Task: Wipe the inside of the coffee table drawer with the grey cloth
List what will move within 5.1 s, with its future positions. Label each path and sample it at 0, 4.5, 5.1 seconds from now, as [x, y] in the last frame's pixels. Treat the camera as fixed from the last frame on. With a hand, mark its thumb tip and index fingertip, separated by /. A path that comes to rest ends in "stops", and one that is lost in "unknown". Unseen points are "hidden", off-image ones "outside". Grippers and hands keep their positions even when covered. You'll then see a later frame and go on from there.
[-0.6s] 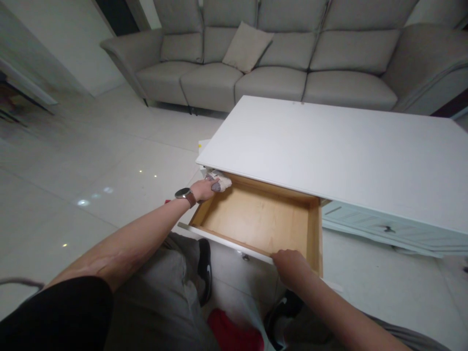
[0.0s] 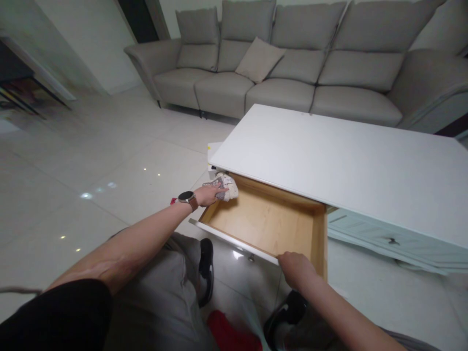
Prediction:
grey and beige cloth: [226, 187] [302, 215] [259, 193]
left hand: [216, 199]/[228, 188] [307, 230]/[314, 218] [255, 201]/[259, 191]

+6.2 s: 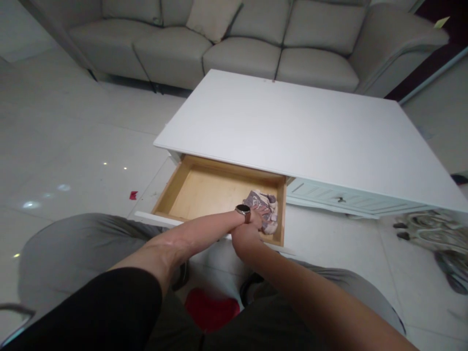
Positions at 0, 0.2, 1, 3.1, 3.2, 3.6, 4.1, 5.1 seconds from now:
grey and beige cloth: [263, 210] [259, 209] [202, 184] [281, 191] [280, 197] [280, 214] [250, 190] [216, 185]
left hand: [259, 221]/[268, 213] [250, 222]/[260, 216] [203, 204]/[209, 187] [285, 201]/[285, 183] [284, 209]/[286, 189] [271, 226]/[286, 213] [244, 204]/[254, 191] [211, 199]/[219, 179]

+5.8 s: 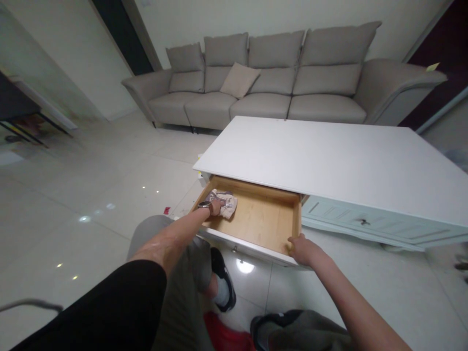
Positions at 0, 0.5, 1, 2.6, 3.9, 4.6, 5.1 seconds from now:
grey and beige cloth: [223, 203] [215, 200] [205, 196] [204, 216] [215, 223] [282, 245] [252, 219]
right hand: [292, 252]/[290, 242] [293, 250]/[290, 243] [296, 250]/[290, 242] [293, 248]/[290, 244] [284, 239]/[287, 244] [291, 247]/[289, 238] [285, 240]/[288, 240]

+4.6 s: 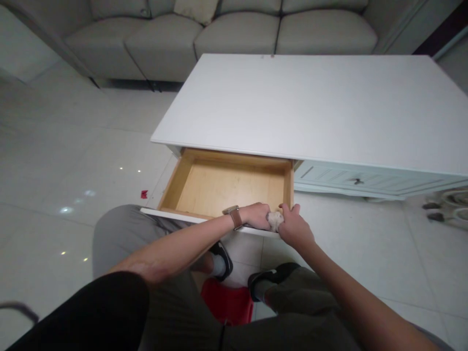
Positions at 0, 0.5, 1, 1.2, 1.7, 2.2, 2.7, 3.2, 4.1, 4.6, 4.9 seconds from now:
grey and beige cloth: [273, 220] [238, 197] [238, 184] [238, 180] [268, 181] [229, 173] [203, 175] [210, 177] [232, 180] [249, 183] [263, 189]
left hand: [266, 229]/[263, 227] [233, 196]/[234, 196] unknown

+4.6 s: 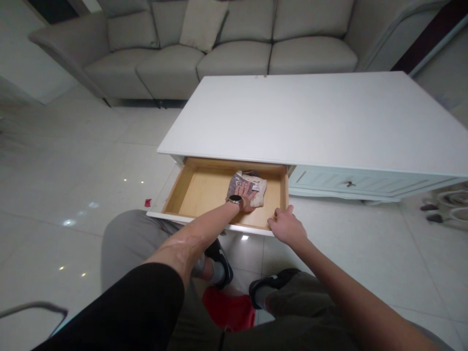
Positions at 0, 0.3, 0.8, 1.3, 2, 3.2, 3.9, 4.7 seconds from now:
grey and beige cloth: [247, 189] [261, 194] [263, 193] [259, 196] [203, 193] [219, 194] [251, 198] [266, 185]
left hand: [256, 210]/[255, 191] [268, 216]/[269, 196] [271, 219]/[273, 200] [255, 220]/[267, 200] [195, 212]/[210, 193] [213, 203]/[228, 197] [246, 206]/[261, 201] [267, 192]/[275, 187]

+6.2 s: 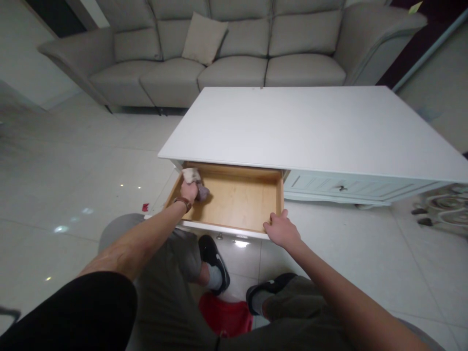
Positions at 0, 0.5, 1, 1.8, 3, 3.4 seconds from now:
grey and beige cloth: [195, 182] hidden hidden [275, 194] [234, 219] [277, 231]
right hand: [268, 222]/[271, 222] [266, 222]/[270, 220] [266, 221]/[270, 219] [280, 221]/[282, 223] [293, 220]/[292, 216] [291, 218]/[289, 215]

